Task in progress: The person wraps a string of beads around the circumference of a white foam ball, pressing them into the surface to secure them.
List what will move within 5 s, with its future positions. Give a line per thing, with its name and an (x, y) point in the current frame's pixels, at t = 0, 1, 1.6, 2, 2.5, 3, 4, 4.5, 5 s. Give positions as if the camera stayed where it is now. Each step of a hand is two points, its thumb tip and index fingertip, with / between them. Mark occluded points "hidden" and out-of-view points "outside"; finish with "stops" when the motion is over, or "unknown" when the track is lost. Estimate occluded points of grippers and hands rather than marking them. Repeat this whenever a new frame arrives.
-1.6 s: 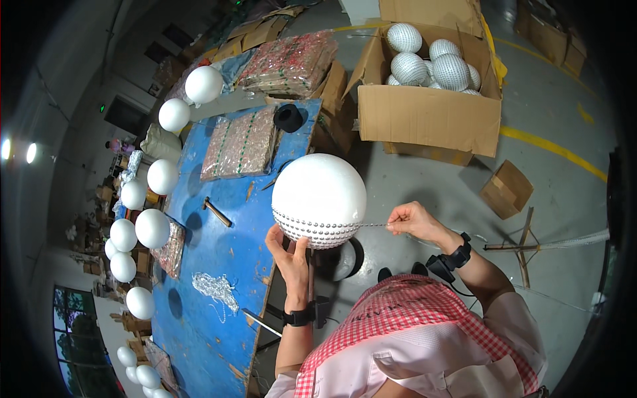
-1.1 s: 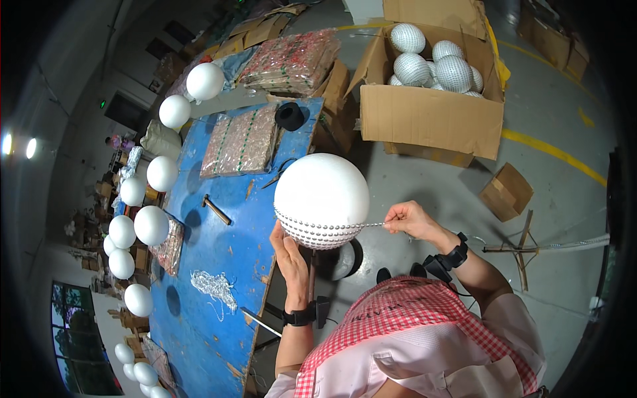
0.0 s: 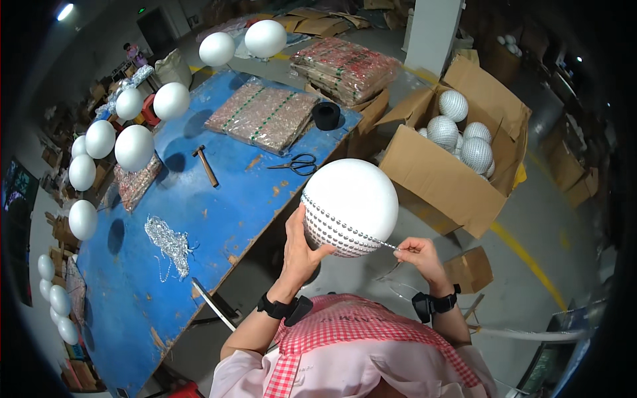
silver bead string: (378, 242) (377, 232) (380, 229) (378, 227) (382, 226) (388, 230) (389, 232) stops
left hand: (332, 244)/(302, 206) (335, 234)/(287, 211) (315, 222)/(302, 218) (335, 225)/(291, 209) (347, 229)/(304, 210) (340, 225)/(320, 215) (363, 238)/(322, 209) (358, 234)/(325, 214) (370, 240)/(326, 210)
right hand: (397, 254)/(397, 255) (396, 243)/(397, 245) (397, 240)/(398, 240) (396, 237)/(396, 236) (400, 237)/(400, 237) (406, 243)/(408, 247) (404, 242)/(405, 248) (401, 244)/(401, 250) (401, 248)/(401, 254)

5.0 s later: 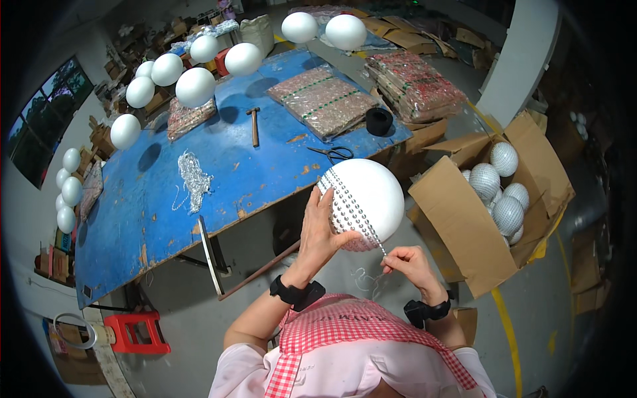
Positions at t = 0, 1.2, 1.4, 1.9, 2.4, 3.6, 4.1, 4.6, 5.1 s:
left hand: (359, 236)/(329, 191) (361, 240)/(352, 205) (359, 241)/(358, 211) (358, 244)/(363, 218) (357, 246)/(363, 220) (356, 247)/(363, 222) (365, 252)/(360, 217) stops
right hand: (386, 259)/(384, 265) (387, 269)/(381, 267) (390, 270)/(383, 270) (397, 268)/(392, 269) (396, 280)/(398, 275) (396, 274)/(391, 277) (399, 268)/(394, 269) (397, 263)/(390, 264) (384, 262)/(376, 266)

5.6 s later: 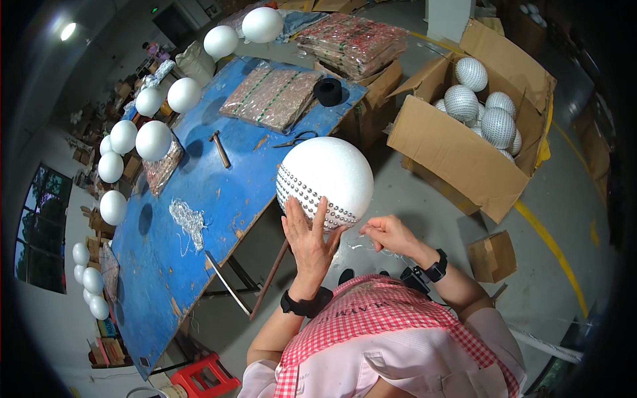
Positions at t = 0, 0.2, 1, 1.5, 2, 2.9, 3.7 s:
left hand: (342, 230)/(322, 199) (342, 229)/(323, 200) (340, 229)/(301, 193) (325, 224)/(288, 184) (318, 221)/(291, 181) (312, 203)/(278, 172) (305, 203)/(278, 172)
right hand: (365, 232)/(363, 240) (375, 221)/(369, 233) (376, 225)/(373, 223) (369, 231)/(364, 235) (365, 232)/(363, 231) (363, 234)/(363, 228) (362, 223)/(359, 221)

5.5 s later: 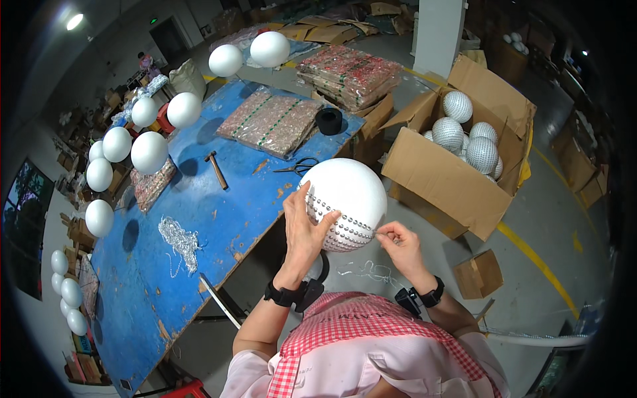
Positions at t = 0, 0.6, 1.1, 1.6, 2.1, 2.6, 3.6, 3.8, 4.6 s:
left hand: (337, 216)/(306, 185) (343, 219)/(295, 185) (338, 213)/(293, 181) (327, 211)/(297, 187) (337, 216)/(300, 189) (342, 218)/(299, 186) (340, 217)/(290, 181) (343, 219)/(292, 181) (356, 236)/(315, 191)
right hand: (380, 237)/(380, 235) (387, 236)/(383, 234) (377, 244)/(376, 242) (377, 238)/(378, 238) (379, 230)/(378, 229) (378, 237)/(380, 233) (398, 240)/(392, 234) (390, 238)/(387, 232) (358, 253)/(361, 250)

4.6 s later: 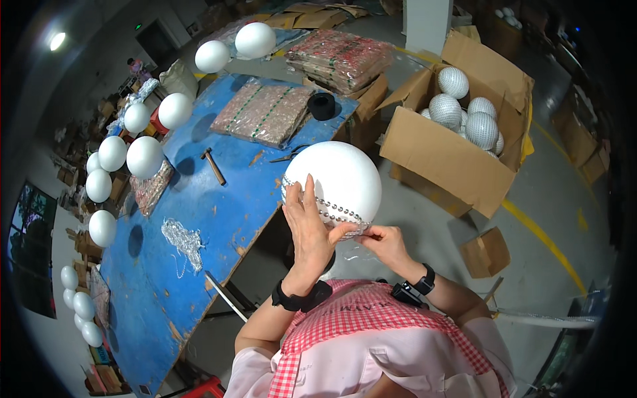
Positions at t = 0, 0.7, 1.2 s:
left hand: (353, 223)/(307, 180) (343, 214)/(322, 177) (348, 213)/(315, 172)
right hand: (359, 240)/(361, 236) (395, 235)/(395, 229) (398, 235)/(395, 231)

